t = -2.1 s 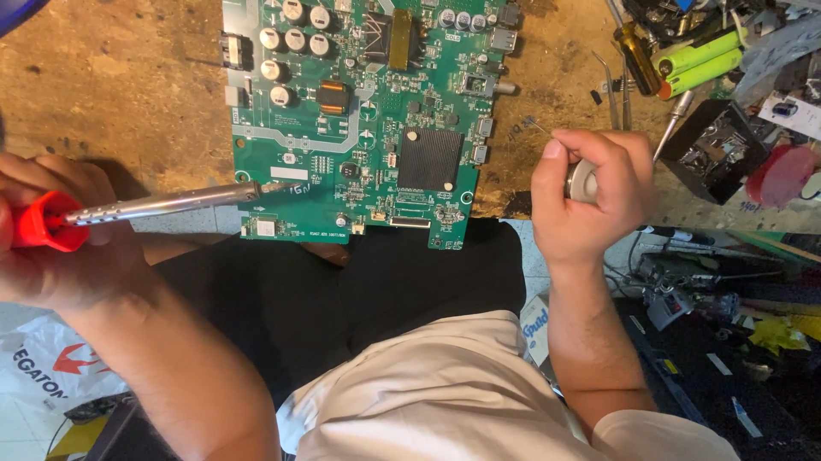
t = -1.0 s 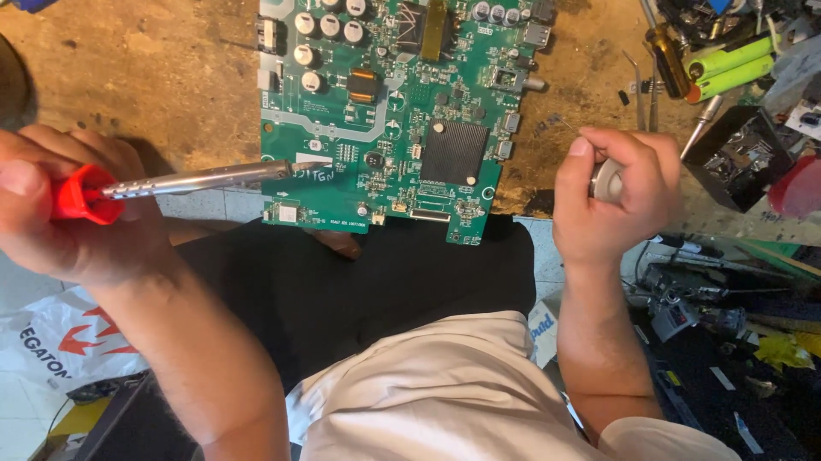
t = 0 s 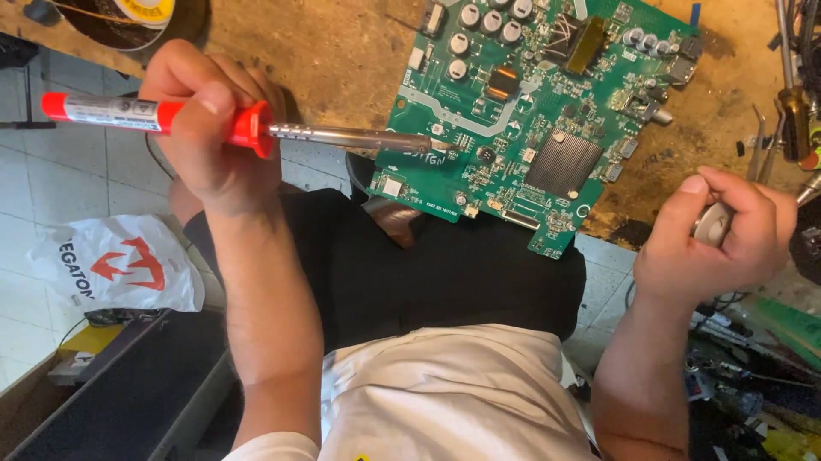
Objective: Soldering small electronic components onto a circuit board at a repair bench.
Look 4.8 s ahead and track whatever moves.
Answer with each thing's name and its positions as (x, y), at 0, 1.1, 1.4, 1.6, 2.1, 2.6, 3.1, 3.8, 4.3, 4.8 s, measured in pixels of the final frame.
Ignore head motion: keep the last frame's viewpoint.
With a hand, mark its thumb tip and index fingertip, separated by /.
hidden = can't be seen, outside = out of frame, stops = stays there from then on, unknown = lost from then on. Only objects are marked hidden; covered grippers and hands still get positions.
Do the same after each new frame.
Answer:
red-handled soldering iron: (259, 129) (263, 121) (266, 120) (269, 115) (261, 115) (265, 113) (263, 118) (265, 117) (264, 116) (260, 124)
left hand: (225, 89)/(221, 109) (231, 89)/(227, 110) (207, 82)/(243, 103) (176, 90)/(248, 104) (234, 91)/(237, 106) (240, 91)/(239, 109) (238, 91)/(236, 108) (237, 88)/(233, 103) (242, 89)/(239, 124) (232, 99)/(228, 112)

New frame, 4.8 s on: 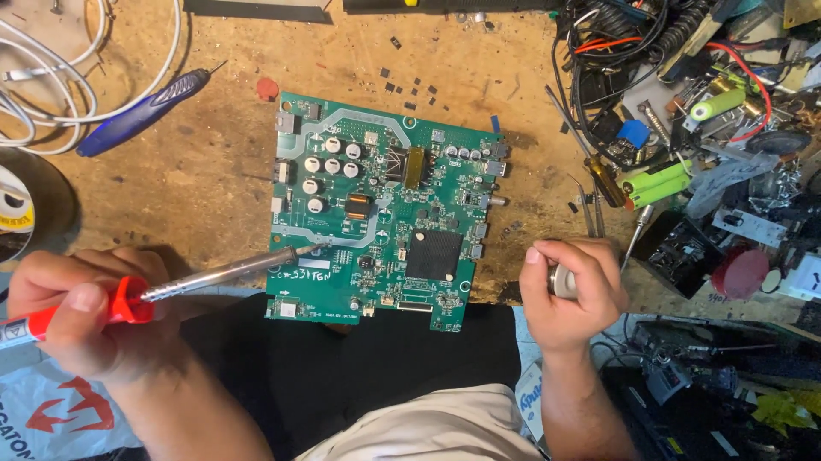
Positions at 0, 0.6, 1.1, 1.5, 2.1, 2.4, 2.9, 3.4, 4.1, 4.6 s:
red-handled soldering iron: (133, 300) (131, 299) (130, 298) (129, 299) (167, 286) (248, 262) (270, 253) (270, 246) stops
small spool of solder wire: (563, 280) (561, 280) (560, 281) (559, 281) (544, 260) (493, 232) (443, 196) (435, 197) stops
left hand: (96, 292)/(100, 298) (96, 292)/(97, 298) (95, 292)/(98, 293) (94, 293)/(97, 291) (136, 284)/(134, 272) (236, 257)/(215, 256) (267, 246)/(246, 248) (267, 237)/(243, 246) stops
right hand: (538, 247)/(540, 246) (537, 245)/(538, 244) (538, 245)/(537, 246) (537, 245)/(538, 246) (514, 217)/(515, 221) (460, 191)/(458, 203) (462, 181)/(459, 198) (452, 186)/(456, 198) (453, 182)/(455, 197) (448, 187)/(450, 195)

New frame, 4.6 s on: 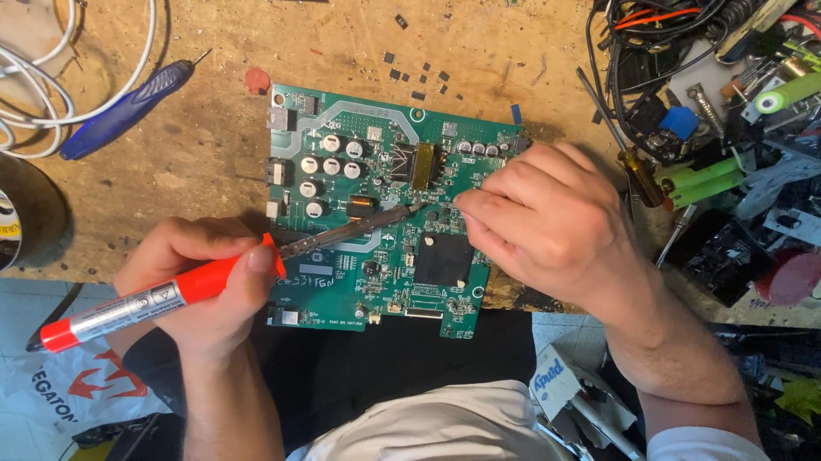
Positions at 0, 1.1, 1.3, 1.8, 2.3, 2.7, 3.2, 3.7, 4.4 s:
left hand: (265, 247)/(244, 256) (259, 250)/(238, 257) (260, 247)/(241, 251) (260, 235)/(236, 243) stops

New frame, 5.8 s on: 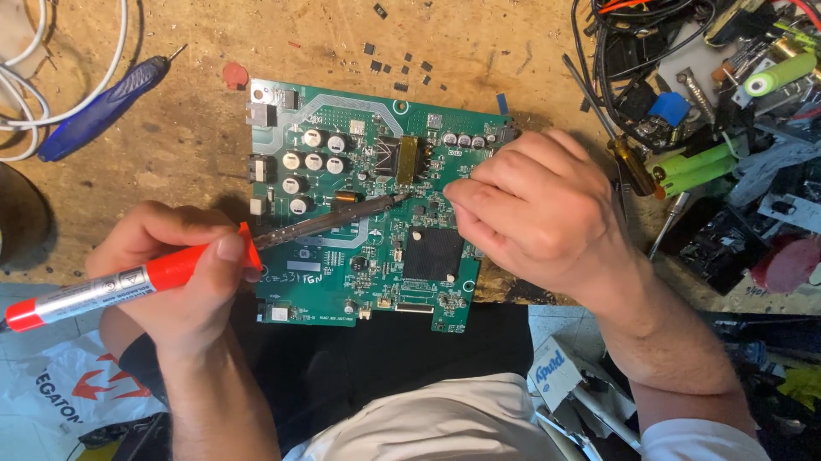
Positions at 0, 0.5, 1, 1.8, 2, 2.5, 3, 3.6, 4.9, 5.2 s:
red-handled soldering iron: (249, 246) (252, 247) (250, 248) (252, 246) (252, 248) (251, 247) (251, 246) (244, 250) (242, 215) (240, 217)
left hand: (238, 232)/(213, 240) (245, 233)/(215, 245) (240, 237)/(215, 242) (242, 236)/(214, 243) (243, 234)/(215, 243) (238, 241)/(214, 244) (240, 234)/(215, 244) (239, 232)/(217, 240) (223, 180)/(194, 207) (220, 181)/(193, 206)
right hand: (457, 178)/(457, 191) (459, 176)/(458, 191) (460, 175)/(457, 190) (462, 174)/(459, 191) (462, 173)/(459, 191) (461, 174)/(458, 190) (463, 173)/(460, 190) (461, 175)/(459, 188) (466, 164)/(463, 186) (464, 163)/(463, 185)

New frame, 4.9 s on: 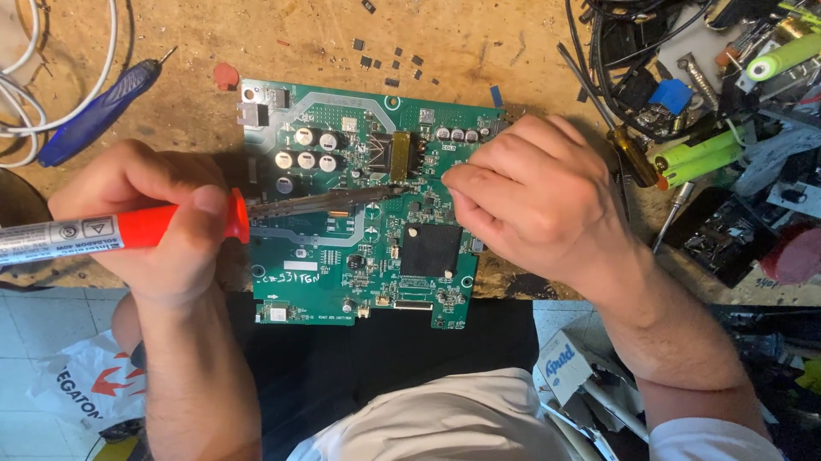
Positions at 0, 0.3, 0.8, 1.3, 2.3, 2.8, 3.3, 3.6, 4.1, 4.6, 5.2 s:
red-handled soldering iron: (236, 216) (235, 219) (236, 218) (235, 216) (236, 214) (234, 218) (236, 215) (235, 221) (236, 214) (234, 220) (168, 180)
small spool of solder wire: (436, 181) (437, 180) (437, 180) (437, 180) (437, 179) (435, 181) (431, 191) (430, 191) (432, 187) (433, 187) (501, 206)
left hand: (216, 183)/(189, 210) (212, 184)/(188, 209) (216, 183)/(188, 209) (218, 180)/(188, 210) (218, 180)/(190, 207) (212, 181)/(184, 208) (220, 178)/(192, 205) (219, 183)/(190, 210) (219, 180)/(190, 204) (219, 183)/(189, 209) (125, 157)/(121, 180)
right hand: (460, 160)/(457, 183) (458, 160)/(457, 182) (460, 159)/(458, 182) (460, 161)/(457, 182) (459, 162)/(456, 180) (458, 161)/(455, 181) (446, 176)/(449, 187) (447, 175)/(450, 188) (449, 173)/(450, 184) (450, 173)/(451, 184) (461, 154)/(460, 172)

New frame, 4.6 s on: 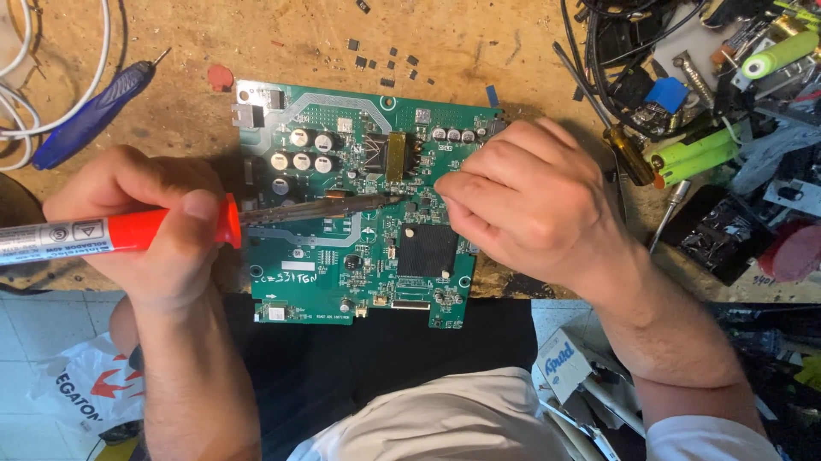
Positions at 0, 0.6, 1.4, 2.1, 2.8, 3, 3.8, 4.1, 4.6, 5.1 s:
red-handled soldering iron: (230, 222) (162, 182) (169, 146) (169, 147) (121, 180) (178, 206) (225, 210) stops
small spool of solder wire: (430, 187) (498, 205) (438, 103) (428, 105) (479, 109) (524, 148) (502, 198) (499, 199) (487, 208) (422, 179)
left hand: (213, 184)/(184, 211) (118, 159)/(115, 183) (125, 118)/(123, 165) (119, 118)/(119, 165) (58, 147)/(82, 188) (138, 171)/(123, 209) (203, 174)/(186, 205) (209, 175)/(191, 204) (207, 173)/(189, 203) (201, 170)/(185, 197)
right hand: (447, 173)/(447, 184) (456, 154)/(456, 172) (387, 55)/(388, 71) (384, 59)/(388, 77) (412, 66)/(411, 79) (462, 92)/(463, 105) (458, 156)/(457, 181) (454, 159)/(454, 180) (448, 160)/(456, 186) (435, 175)/(440, 179)

